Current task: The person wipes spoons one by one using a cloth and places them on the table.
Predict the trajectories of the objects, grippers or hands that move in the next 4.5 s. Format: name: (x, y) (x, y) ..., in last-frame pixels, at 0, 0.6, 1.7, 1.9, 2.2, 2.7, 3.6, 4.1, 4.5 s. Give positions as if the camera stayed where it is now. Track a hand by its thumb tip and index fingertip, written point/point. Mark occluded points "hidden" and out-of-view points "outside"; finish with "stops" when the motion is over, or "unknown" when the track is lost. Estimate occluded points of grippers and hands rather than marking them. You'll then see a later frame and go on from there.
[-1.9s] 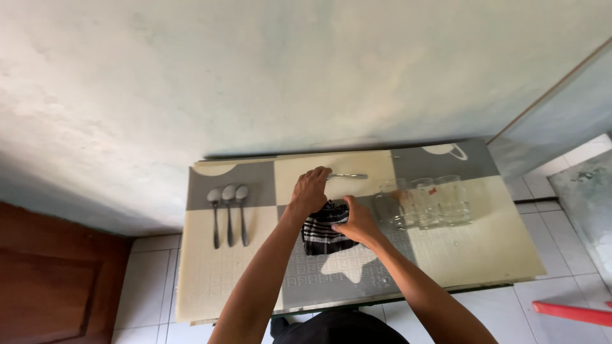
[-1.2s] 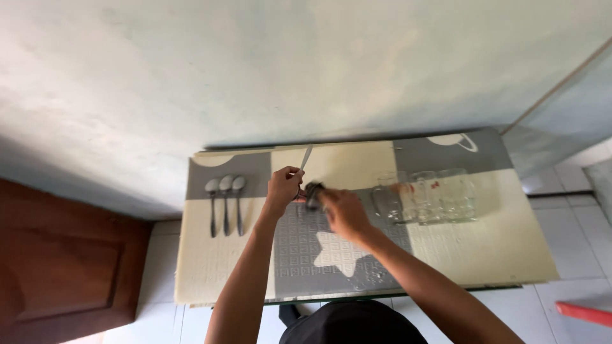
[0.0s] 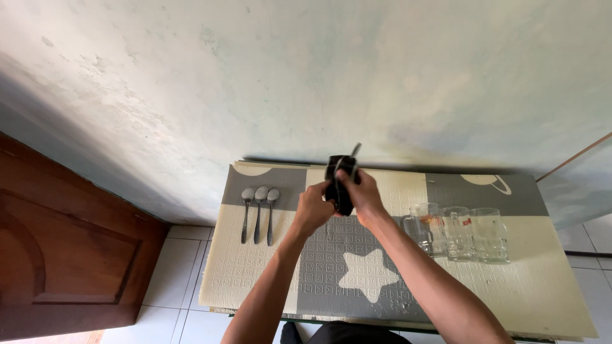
metal spoon: (346, 170) (339, 178) (312, 187) (313, 188) (314, 190) (312, 183) (326, 194) (334, 200) (327, 207)
black striped cloth: (339, 183) (344, 188) (337, 216) (337, 214) (342, 224) (338, 224) (338, 203) (357, 180) (333, 192)
left hand: (331, 204)/(334, 186) (320, 206)/(326, 193) (295, 171)/(298, 171) (310, 174)/(317, 173) (293, 177)/(301, 177) (308, 176)/(321, 187) (329, 207)/(338, 211) (326, 207)/(333, 207) (325, 209)/(330, 211)
right hand: (340, 174)/(339, 178) (336, 177)/(341, 173) (325, 207)/(331, 210) (322, 205)/(336, 207) (330, 215)/(336, 218) (329, 211)/(332, 218) (342, 202)/(341, 196) (355, 179)/(358, 172) (332, 195)/(336, 186)

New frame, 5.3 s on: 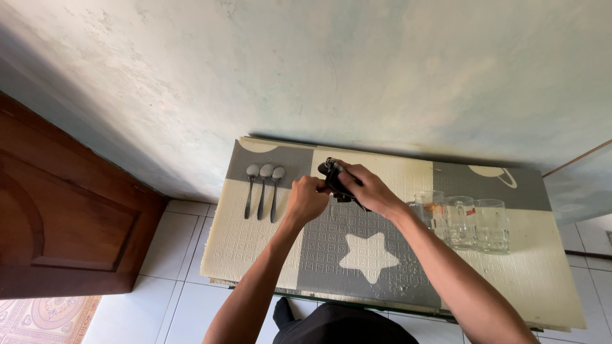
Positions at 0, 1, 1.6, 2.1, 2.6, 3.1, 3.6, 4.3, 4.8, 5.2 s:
metal spoon: (323, 189) (340, 179) (337, 179) (338, 148) (329, 153) (326, 158) (328, 156) (302, 167) (320, 148) (344, 170)
black striped cloth: (339, 183) (356, 165) (348, 172) (344, 173) (338, 181) (338, 191) (340, 193) (331, 212) (329, 137) (341, 149)
left hand: (324, 190)/(331, 186) (336, 182)/(341, 178) (333, 179)/(340, 173) (334, 170)/(339, 163) (322, 147)/(331, 155) (310, 138)/(329, 150) (323, 142)/(334, 153) (280, 140)/(299, 144) (336, 166)/(346, 168) (337, 175)/(342, 184)
right hand: (343, 175)/(335, 171) (349, 154)/(349, 154) (358, 153)/(350, 149) (348, 154)/(334, 158) (337, 163)/(331, 168) (334, 167)/(330, 177) (336, 169)/(333, 180) (322, 189)/(321, 199) (338, 135)/(335, 124) (348, 138)/(340, 134)

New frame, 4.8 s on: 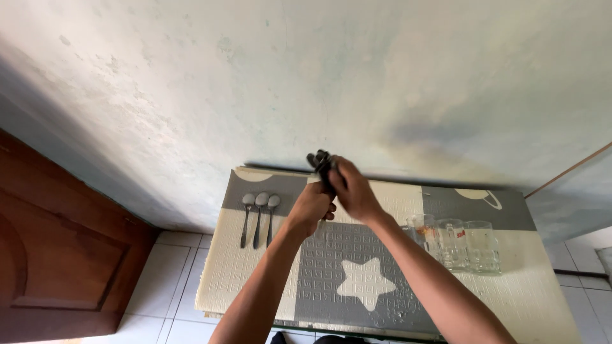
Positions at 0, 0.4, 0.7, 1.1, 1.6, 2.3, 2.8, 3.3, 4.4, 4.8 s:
metal spoon: (315, 180) (338, 200) (327, 186) (308, 177) (299, 167) (320, 177) (311, 178) (317, 209) (315, 221) (325, 214)
black striped cloth: (323, 169) (335, 180) (342, 177) (309, 204) (321, 192) (327, 213) (331, 218) (344, 222) (350, 212) (341, 205)
left hand: (330, 197)/(340, 198) (331, 204)/(337, 214) (329, 197)/(333, 202) (280, 167)/(314, 173) (294, 171)/(304, 160) (314, 169)/(332, 167) (305, 167)/(319, 167) (339, 206)/(324, 201) (322, 215)/(326, 217) (323, 216)/(332, 222)
right hand: (331, 168)/(328, 158) (340, 170)/(333, 167) (352, 168)/(346, 161) (314, 213)/(311, 193) (317, 197)/(316, 175) (322, 190)/(321, 183) (322, 190)/(329, 182) (349, 189)/(347, 198) (349, 214)/(353, 205) (341, 219)/(335, 193)

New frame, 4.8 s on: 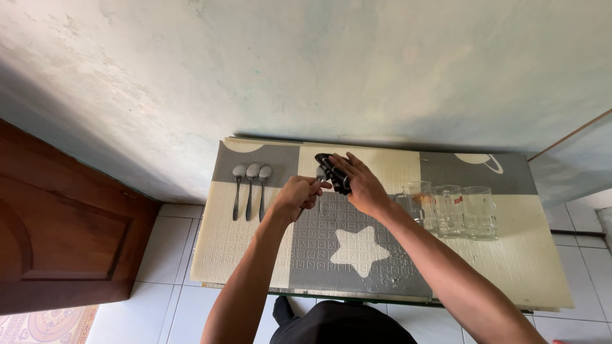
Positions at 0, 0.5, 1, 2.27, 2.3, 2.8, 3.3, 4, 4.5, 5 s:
metal spoon: (318, 182) (313, 186) (314, 187) (322, 169) (326, 166) (315, 149) (323, 157) (323, 168) (317, 165) (307, 163)
black striped cloth: (334, 173) (326, 182) (329, 181) (352, 165) (349, 165) (330, 173) (351, 151) (332, 190) (335, 193) (338, 206)
left hand: (316, 184)/(325, 190) (314, 187)/(318, 194) (316, 188)/(314, 184) (321, 175)/(306, 162) (322, 173)/(308, 160) (317, 153)/(314, 157) (322, 162)/(320, 166) (329, 175)/(296, 166) (318, 165)/(318, 166) (299, 152)/(304, 159)
right hand: (335, 187)/(327, 160) (329, 194)/(320, 169) (330, 195)/(323, 174) (351, 173)/(343, 164) (351, 170)/(343, 165) (327, 175)/(322, 167) (348, 157)/(345, 145) (337, 164)/(322, 176) (327, 175)/(321, 184) (327, 190)/(333, 201)

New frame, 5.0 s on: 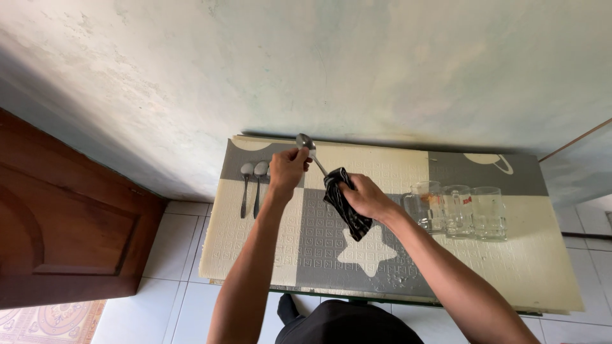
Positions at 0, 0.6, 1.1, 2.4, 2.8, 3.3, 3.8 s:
metal spoon: (315, 160) (322, 169) (321, 156) (324, 172) (322, 168) hidden hidden
black striped cloth: (346, 203) (352, 201) (341, 191) (341, 167) (342, 173) (347, 172) (337, 167)
left hand: (307, 148)/(312, 156) (309, 153)/(314, 157) (315, 149)/(314, 153) (318, 180)/(333, 173) (319, 176)/(333, 168) (323, 172)/(336, 178) (314, 177)/(329, 168)
right hand: (335, 186)/(341, 197) (344, 177)/(340, 193) (332, 181)/(331, 186) (337, 166)/(345, 171) (338, 167)/(346, 157) (342, 155)/(344, 160) (333, 152)/(338, 153)

